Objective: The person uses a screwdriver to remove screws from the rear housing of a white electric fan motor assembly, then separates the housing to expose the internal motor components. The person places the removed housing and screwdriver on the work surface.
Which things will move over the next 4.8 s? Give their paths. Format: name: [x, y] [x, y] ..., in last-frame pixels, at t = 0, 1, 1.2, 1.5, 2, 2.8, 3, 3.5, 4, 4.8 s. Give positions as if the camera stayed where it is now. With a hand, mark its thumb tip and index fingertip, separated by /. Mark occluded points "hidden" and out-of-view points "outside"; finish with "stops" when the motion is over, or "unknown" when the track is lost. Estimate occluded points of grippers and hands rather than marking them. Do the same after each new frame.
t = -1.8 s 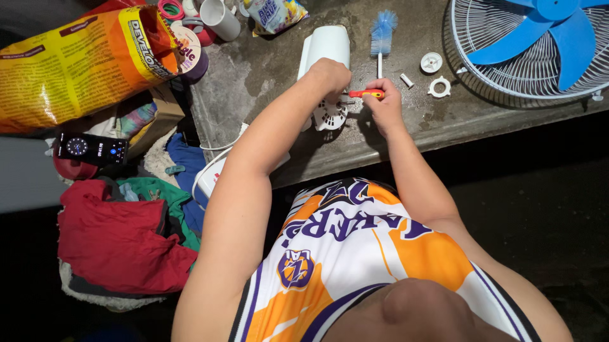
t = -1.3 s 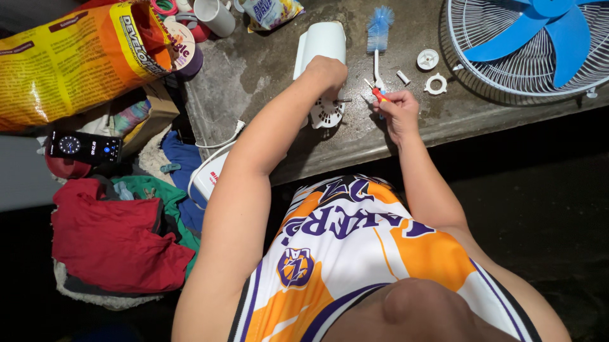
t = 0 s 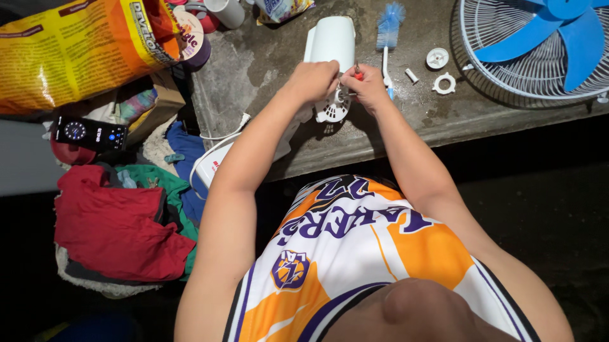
red and yellow screwdriver: [359, 76] [417, 112] [407, 118] [410, 118] [415, 112] [352, 109] [346, 109] [336, 102] [346, 94] [332, 99]
white fan body with motor and control base: [280, 143] [270, 133] stops
left hand: [336, 80]/[330, 75] [320, 85]/[310, 87] [320, 85]/[310, 87] [321, 86]/[310, 87] [321, 91]/[315, 72] [322, 122]/[316, 79] stops
right hand: [343, 79]/[346, 80] [411, 112]/[412, 109] [402, 119]/[403, 117] [405, 119]/[406, 116] [410, 114]/[412, 104] [349, 114]/[353, 104] [343, 114]/[347, 105] [336, 107]/[336, 96] [335, 90]/[349, 89] [332, 103]/[339, 96]

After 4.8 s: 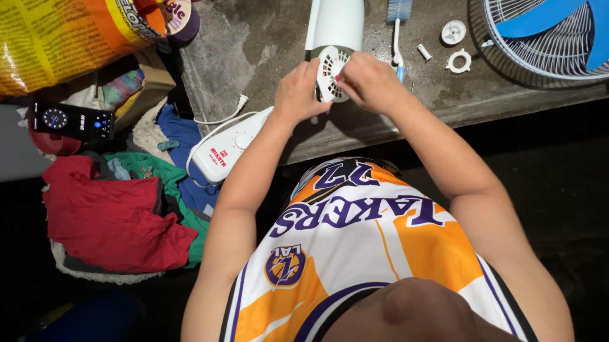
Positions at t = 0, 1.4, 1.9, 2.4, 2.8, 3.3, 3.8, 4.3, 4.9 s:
red and yellow screwdriver: [340, 79] [355, 68] [355, 68] [354, 68] [354, 69] [354, 64] stops
white fan body with motor and control base: [267, 117] [268, 111] [268, 104] [266, 104] [266, 104] [264, 100] [265, 102] stops
left hand: [329, 101]/[318, 58] [330, 96]/[317, 52] [330, 95]/[318, 50] [330, 95]/[318, 50] [330, 95]/[317, 49] [329, 92]/[317, 43] [330, 97]/[318, 43] [335, 79]/[332, 65] [335, 74]/[330, 66]
right hand: [340, 84]/[349, 76] [354, 70]/[366, 54] [353, 70]/[363, 53] [351, 77]/[364, 54] [352, 77]/[365, 57] [355, 66]/[363, 48] stops

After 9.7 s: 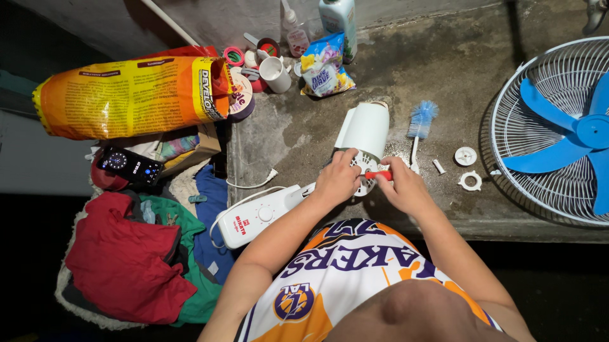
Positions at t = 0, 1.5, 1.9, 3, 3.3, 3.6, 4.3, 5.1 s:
right hand: [378, 177]/[385, 162] [378, 179]/[384, 166] [377, 178]/[382, 168] [374, 183]/[380, 170] [376, 180]/[382, 170] [376, 180]/[381, 171] [381, 181]/[388, 174] [378, 184]/[384, 177]

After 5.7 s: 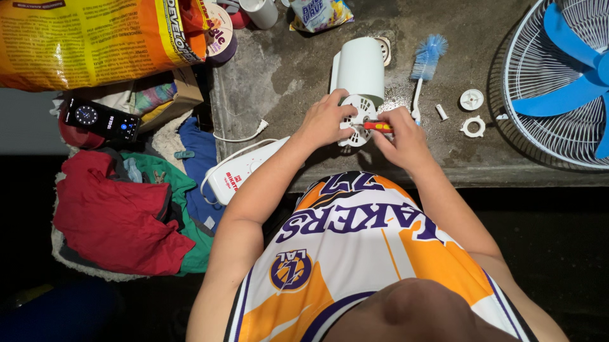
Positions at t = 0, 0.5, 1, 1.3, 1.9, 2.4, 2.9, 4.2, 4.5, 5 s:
right hand: [376, 134]/[383, 118] [377, 124]/[392, 109] [373, 126]/[389, 114] [375, 129]/[383, 118] [375, 127]/[392, 106] [376, 123]/[384, 116] [382, 130]/[384, 118] stops

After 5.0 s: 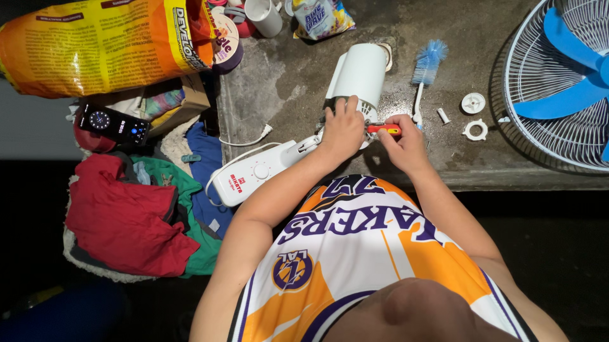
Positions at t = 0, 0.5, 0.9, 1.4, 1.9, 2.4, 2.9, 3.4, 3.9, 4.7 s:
red and yellow screwdriver: [382, 128] [384, 129] [385, 130] [385, 134] [401, 140] [377, 137] [378, 140] [426, 153] [444, 165] [454, 164]
white fan body with motor and control base: [294, 153] [294, 151] [294, 147] [294, 143] [291, 144] [292, 147] [294, 146] [300, 150] [325, 165] [344, 169]
left hand: [358, 132]/[353, 121] [360, 137]/[354, 119] [359, 133]/[356, 120] [354, 119]/[355, 111] [351, 120]/[351, 111] [354, 124]/[353, 112] [355, 126]/[354, 114] [367, 129]/[367, 114] [413, 173]/[419, 164] [419, 194]/[423, 190]
right hand: [381, 132]/[389, 124] [385, 130]/[391, 124] [387, 132]/[392, 127] [389, 139]/[394, 134] [392, 139]/[398, 139] [377, 141]/[379, 138] [381, 144]/[382, 140] [426, 153]/[425, 148] [441, 164]/[442, 160] [446, 159]/[450, 155]

